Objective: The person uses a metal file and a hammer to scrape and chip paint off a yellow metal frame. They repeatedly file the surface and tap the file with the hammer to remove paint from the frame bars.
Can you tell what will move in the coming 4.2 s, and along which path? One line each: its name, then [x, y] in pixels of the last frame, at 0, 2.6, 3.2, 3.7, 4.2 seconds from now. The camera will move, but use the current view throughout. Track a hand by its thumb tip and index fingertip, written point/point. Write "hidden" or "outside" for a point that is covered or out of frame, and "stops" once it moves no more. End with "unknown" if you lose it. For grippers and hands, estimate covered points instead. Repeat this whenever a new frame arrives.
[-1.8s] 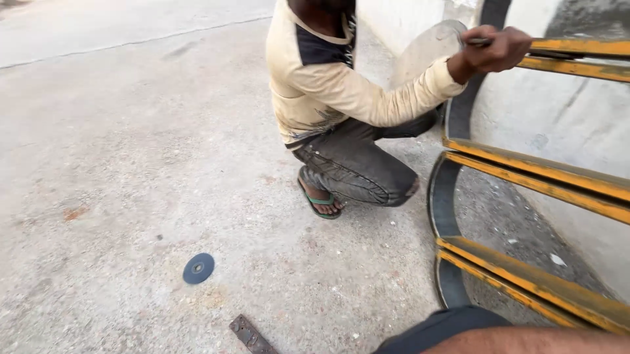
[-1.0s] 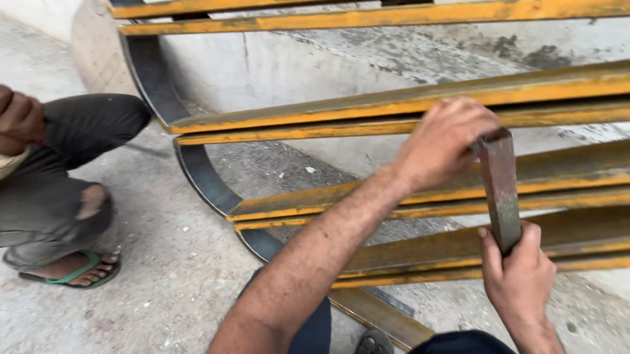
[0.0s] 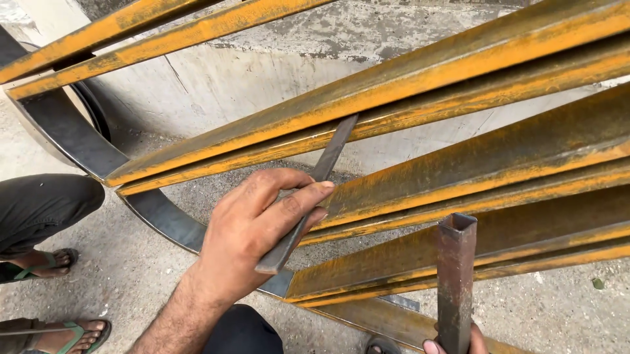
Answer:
flat metal file: [313, 189] [305, 198] [281, 271] [297, 271] [192, 290]
rusty square metal tube: [455, 285] [501, 214] [451, 227] [363, 254] [349, 242]
left hand: [320, 217]/[324, 185] [330, 230]/[333, 199] [285, 253]/[284, 260] [305, 257]/[296, 264] [201, 280]/[198, 295]
right hand: [428, 337]/[447, 322] [453, 279]/[472, 264] [428, 274]/[430, 257] [371, 307]/[370, 289] [354, 302]/[350, 290]

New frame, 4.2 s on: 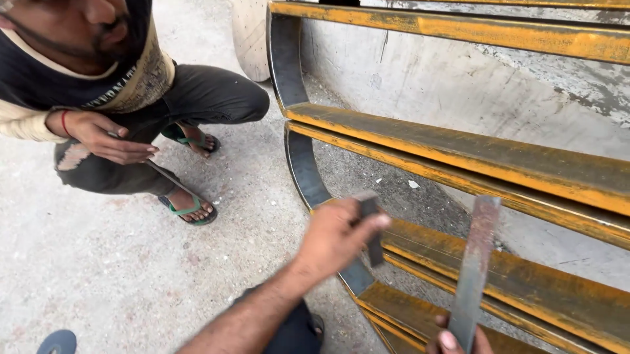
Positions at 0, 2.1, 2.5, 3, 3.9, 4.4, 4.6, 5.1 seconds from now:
flat metal file: [371, 229] [105, 192] [231, 120] [242, 113] [291, 115] [303, 130] [300, 128] [307, 128]
rusty square metal tube: [472, 275] [290, 183] [436, 187] [444, 199] [459, 220] [310, 164] [293, 153] [297, 151]
left hand: [389, 228]/[368, 235] [82, 195]/[111, 199] [243, 125]/[248, 125] [245, 114]/[244, 112] [295, 111]/[288, 104] [314, 127]/[308, 121] [312, 129]/[302, 122] [318, 128]/[309, 124]
right hand: [448, 328]/[444, 315] [278, 124]/[274, 140] [420, 209]/[417, 208] unknown

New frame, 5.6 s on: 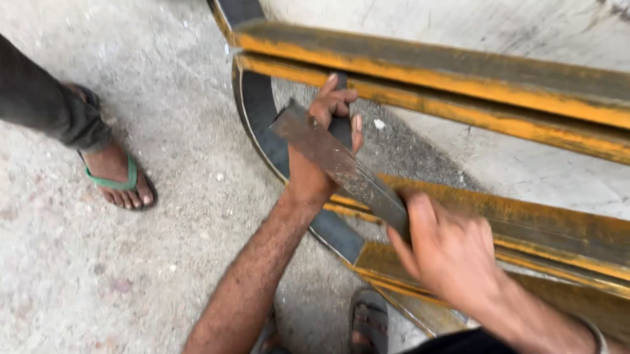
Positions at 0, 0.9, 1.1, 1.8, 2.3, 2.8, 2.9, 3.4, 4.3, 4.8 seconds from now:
flat metal file: [340, 120] [351, 115] [300, 103] [294, 105] [317, 114] [331, 114] [331, 115] [365, 112] [212, 124] [274, 118]
rusty square metal tube: [346, 169] [365, 157] [366, 226] [378, 242] [348, 247] [364, 178] [353, 210] [419, 177] [349, 258] [345, 257]
left hand: [361, 122]/[347, 118] [362, 122]/[345, 114] [325, 114]/[312, 110] [309, 102]/[296, 107] [337, 106]/[327, 103] [353, 111]/[337, 98] [353, 106]/[336, 96] [373, 113]/[356, 93] [244, 104]/[245, 139] [288, 99]/[291, 106]
right hand: [396, 243]/[410, 211] [400, 232]/[422, 210] [410, 276]/[424, 241] [399, 311]/[413, 269] [393, 257]/[407, 221] [397, 216]/[412, 190] [380, 238]/[403, 212] [409, 219]/[424, 233] [391, 299]/[401, 269] [386, 293]/[394, 263]

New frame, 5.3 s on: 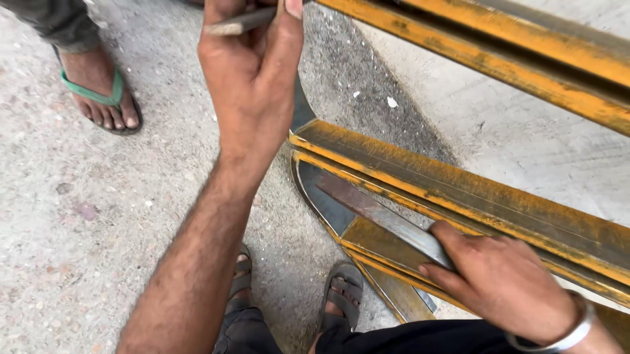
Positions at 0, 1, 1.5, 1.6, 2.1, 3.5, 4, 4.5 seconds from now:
flat metal file: [251, 20] [428, 47] [426, 39] [426, 38] [419, 39] [421, 39] [424, 38] [383, 66]
rusty square metal tube: [387, 219] [488, 254] [454, 90] [421, 120] [403, 135] [393, 117] [435, 120] [379, 167]
left hand: [296, 6]/[287, 17] [449, 56]/[443, 29] [421, 59]/[436, 40] [432, 52]/[442, 37] [452, 43]/[443, 20] [426, 61]/[437, 28] [419, 61]/[425, 38] [410, 62]/[409, 44]
right hand: [421, 265]/[435, 236] [525, 328]/[542, 297] [482, 182]/[512, 160] [480, 166]/[511, 142] [455, 171]/[484, 145] [446, 168]/[479, 145] [460, 164]/[496, 136] [434, 233]/[460, 197]

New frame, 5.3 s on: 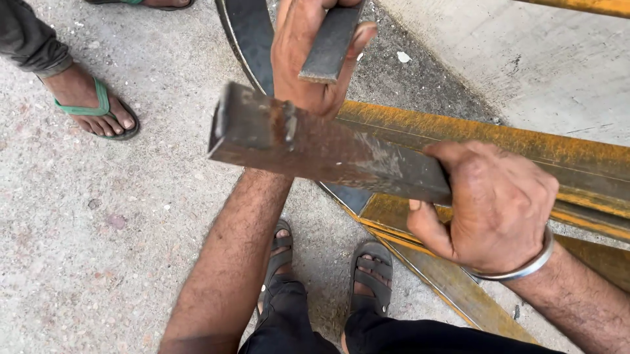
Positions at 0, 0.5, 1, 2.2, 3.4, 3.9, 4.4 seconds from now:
flat metal file: [332, 41] [334, 33] [350, 31] [278, 35] outside outside outside
rusty square metal tube: [333, 149] [326, 105] [341, 99] [239, 211] [371, 77] [361, 123] [350, 105]
left hand: [379, 34]/outside [371, 33]/[347, 7] [377, 22]/[370, 14] [329, 18]/[309, 6] [374, 4]/outside outside outside
right hand: [409, 190]/[441, 159] [384, 180]/[419, 147] [391, 162]/[426, 135] [359, 247]/[380, 202] [399, 158]/[432, 133] [399, 198]/[425, 158] [396, 177]/[437, 149]

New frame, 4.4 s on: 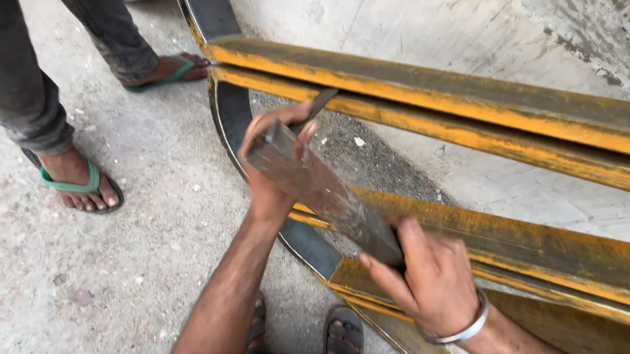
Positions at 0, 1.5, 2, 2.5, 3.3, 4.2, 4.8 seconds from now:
flat metal file: [308, 113] [297, 110] [324, 114] [331, 110] [296, 122] [223, 146] [216, 159]
rusty square metal tube: [327, 195] [339, 205] [301, 207] [293, 216] [319, 210] [298, 227] [300, 258]
left hand: [320, 123]/[308, 110] [329, 101]/[313, 102] [345, 105]/[332, 104] [351, 100]/[341, 101] [314, 117]/[305, 118] [240, 138]/[235, 135] [246, 147]/[235, 142]
right hand: [367, 251]/[395, 228] [365, 277]/[379, 242] [365, 270]/[390, 226] [366, 251]/[389, 211] [355, 265]/[375, 233] [357, 301]/[369, 256] [364, 338]/[370, 292]

